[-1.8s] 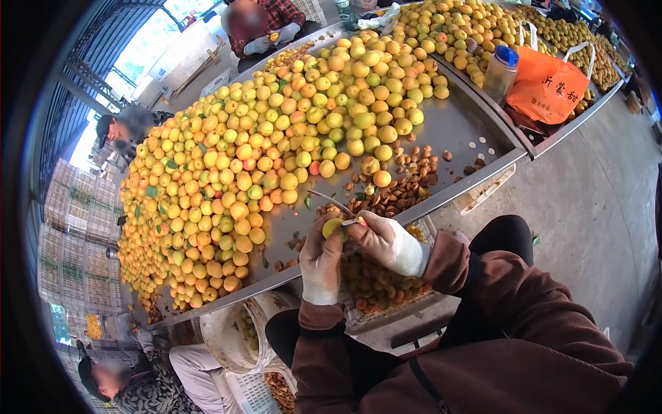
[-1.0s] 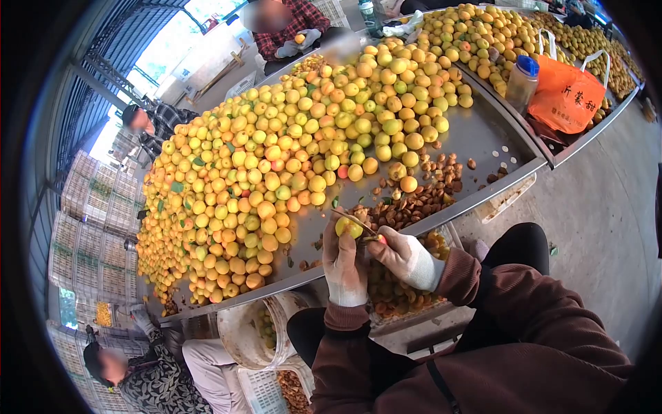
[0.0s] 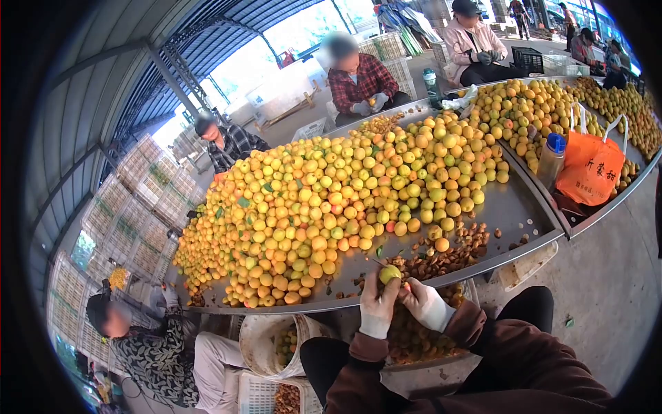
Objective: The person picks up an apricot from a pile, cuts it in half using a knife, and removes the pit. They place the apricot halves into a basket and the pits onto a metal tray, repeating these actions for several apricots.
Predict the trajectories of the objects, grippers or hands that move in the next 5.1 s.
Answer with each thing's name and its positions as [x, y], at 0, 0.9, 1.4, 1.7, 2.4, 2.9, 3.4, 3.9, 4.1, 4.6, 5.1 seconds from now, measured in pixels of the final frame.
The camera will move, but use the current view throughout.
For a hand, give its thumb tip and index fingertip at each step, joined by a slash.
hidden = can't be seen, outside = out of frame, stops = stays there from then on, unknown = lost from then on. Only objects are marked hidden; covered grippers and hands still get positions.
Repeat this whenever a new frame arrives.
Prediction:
red-handled curved knife: [397, 276] [387, 288] [390, 282] [389, 289] [404, 264] [414, 259] [405, 265] [417, 255] [412, 266] [440, 252] [446, 239]
yellow-green apricot: [390, 274] [375, 279] [380, 277] [377, 280] hidden hidden hidden [404, 295] [397, 295] [420, 291] [415, 291]
left hand: [391, 278]/[392, 270] [364, 276]/[376, 271] [372, 276]/[382, 269] [364, 279]/[377, 267] [405, 284]/[399, 274] [411, 280]/[409, 276] [409, 284]/[406, 277] [396, 289]/[410, 287] [389, 285]/[402, 282] [410, 287]/[421, 282] [423, 289]/[416, 281]
right hand: [399, 293]/[403, 286] [388, 298]/[393, 288] [387, 297]/[395, 289] [390, 300]/[394, 287] [402, 277]/[410, 273] [410, 268]/[409, 272] [403, 275]/[409, 277] [411, 273]/[410, 272] [411, 272]/[416, 274] [416, 254]/[418, 261] [428, 243]/[433, 258]

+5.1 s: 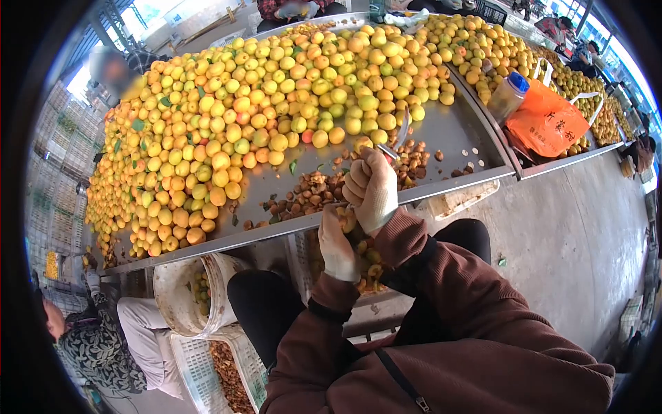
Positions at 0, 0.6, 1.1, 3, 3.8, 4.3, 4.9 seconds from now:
red-handled curved knife: [392, 150] [388, 152] [394, 151] [445, 139] [343, 175] [337, 172] [332, 170]
orange apricot: hidden hidden hidden [391, 153] [323, 190] [317, 186] [315, 184]
left hand: [356, 217]/[346, 206] [348, 217]/[346, 207] [367, 222]/[354, 205] [386, 137]/[406, 139] [316, 180]/[339, 183] [303, 172]/[333, 176] [306, 178]/[321, 172]
right hand: [365, 154]/[372, 174] [361, 162]/[371, 177] [367, 154]/[377, 176] [447, 147]/[427, 160] [340, 189]/[333, 184] [336, 187]/[331, 186] [331, 183]/[320, 184]

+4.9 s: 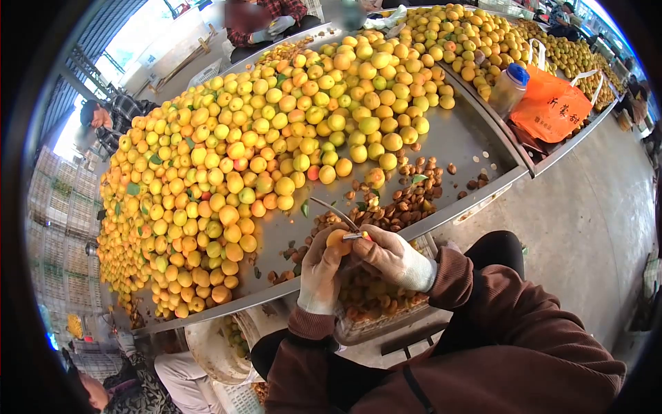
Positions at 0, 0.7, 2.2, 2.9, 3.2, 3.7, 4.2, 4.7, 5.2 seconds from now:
red-handled curved knife: [354, 228] [349, 228] [350, 237] [359, 216] [360, 231] [365, 228] [380, 201] [381, 207] [386, 201]
orange apricot: [338, 241] [333, 241] [333, 225] [350, 232] [360, 245] [363, 250] [369, 251] [366, 238] [372, 233]
left hand: [330, 246]/[341, 226] [341, 245]/[332, 230] [311, 222]/[342, 217] [331, 236]/[346, 227] [350, 250]/[367, 243] [347, 239]/[372, 248] [361, 248]/[375, 255] [350, 231]/[357, 220] [354, 231]/[360, 218]
right hand: [357, 245]/[344, 243] [347, 242]/[351, 242] [348, 252]/[349, 222] [349, 247]/[358, 214] [357, 262]/[360, 226] [367, 262]/[367, 235] [376, 224]/[367, 223] [374, 232]/[363, 224] [379, 231]/[375, 239]

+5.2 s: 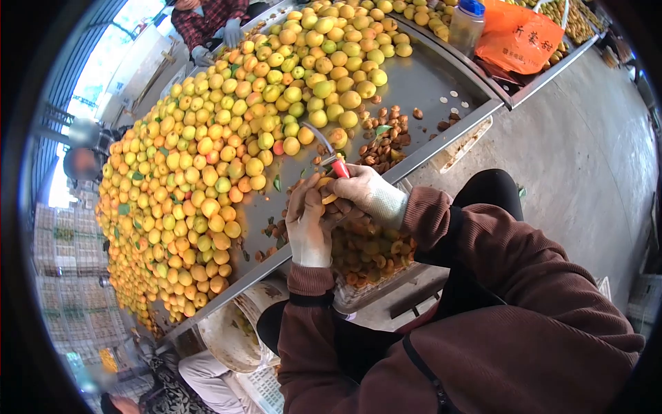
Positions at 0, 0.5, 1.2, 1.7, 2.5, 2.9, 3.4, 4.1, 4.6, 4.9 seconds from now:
red-handled curved knife: [333, 155] [326, 164] [322, 159] [374, 131] [377, 130] [354, 154] [332, 153] [309, 180] [308, 194] [304, 200]
blemished yellow apricot: [337, 138] [337, 138] [337, 138] [337, 138] [341, 150] [334, 191] [314, 187] [297, 202] [290, 216] [287, 218]
left hand: [307, 192]/[316, 179] [299, 197]/[311, 183] [300, 185]/[302, 177] [339, 181]/[329, 169] [319, 128]/[350, 132] [312, 177]/[330, 163] [303, 185]/[308, 168] [293, 213]/[292, 185] [308, 222]/[280, 202] [307, 224]/[276, 204]
right hand: [330, 187]/[331, 196] [329, 194]/[326, 202] [321, 180]/[333, 172] [368, 150]/[374, 152] [377, 150]/[367, 150] [345, 179]/[335, 180] [341, 186]/[330, 169] [313, 194]/[304, 201] [307, 204]/[307, 222] [305, 216]/[308, 211]

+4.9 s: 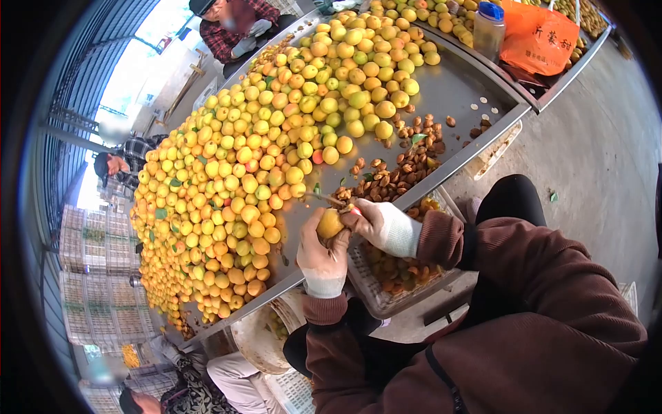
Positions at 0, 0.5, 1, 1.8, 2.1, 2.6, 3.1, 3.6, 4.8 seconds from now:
red-handled curved knife: [345, 206] [345, 215] [359, 199] [359, 203] [353, 200] [341, 211] [352, 211] [352, 219] [349, 212]
blemished yellow apricot: [330, 224] [316, 217] [345, 211] [339, 213] [334, 212] [308, 214] [331, 206] stops
left hand: [349, 229]/[319, 210] [320, 227]/[301, 201] [337, 221]/[329, 198] [333, 226]/[331, 200] [340, 219]/[325, 200] [291, 223]/[304, 199] [307, 216]/[330, 189] [306, 211]/[328, 194] [315, 204]/[337, 193]
right hand: [347, 222]/[349, 217] [348, 232]/[346, 226] [362, 215]/[355, 210] [356, 214]/[356, 217] [348, 214]/[344, 218] [342, 229]/[348, 220] [352, 227]/[356, 217] [351, 232]/[356, 217] [355, 227]/[353, 209]

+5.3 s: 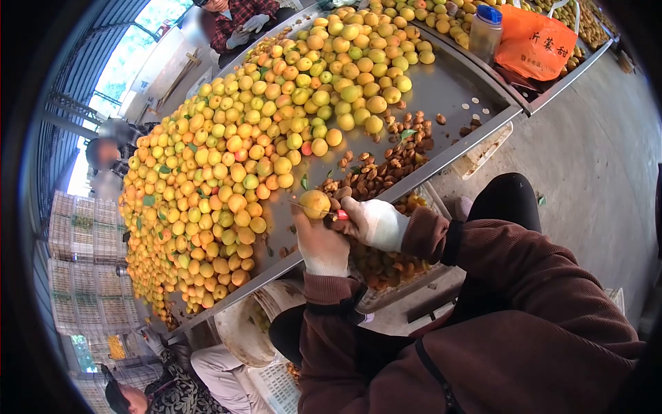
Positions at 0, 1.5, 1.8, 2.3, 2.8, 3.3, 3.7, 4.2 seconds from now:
red-handled curved knife: [332, 213] [359, 172] [354, 179] [391, 158] [384, 142] [378, 143] [352, 234] [371, 145]
blemished yellow apricot: [314, 205] [362, 222] [337, 225] [367, 220] [373, 225] [362, 214] [343, 214] [372, 226]
left hand: [288, 208]/[323, 198] [351, 213]/[365, 207] [311, 211]/[343, 212] [345, 208]/[367, 206] [358, 212]/[365, 207] [338, 204]/[354, 209] [324, 207]/[344, 202] [354, 209]/[369, 209]
right hand: [340, 226]/[350, 213] [351, 190]/[353, 190] [354, 187]/[363, 190] [346, 169]/[360, 176] [358, 142]/[373, 159] [356, 140]/[374, 156] [351, 235]/[342, 217] [362, 155]/[368, 151]

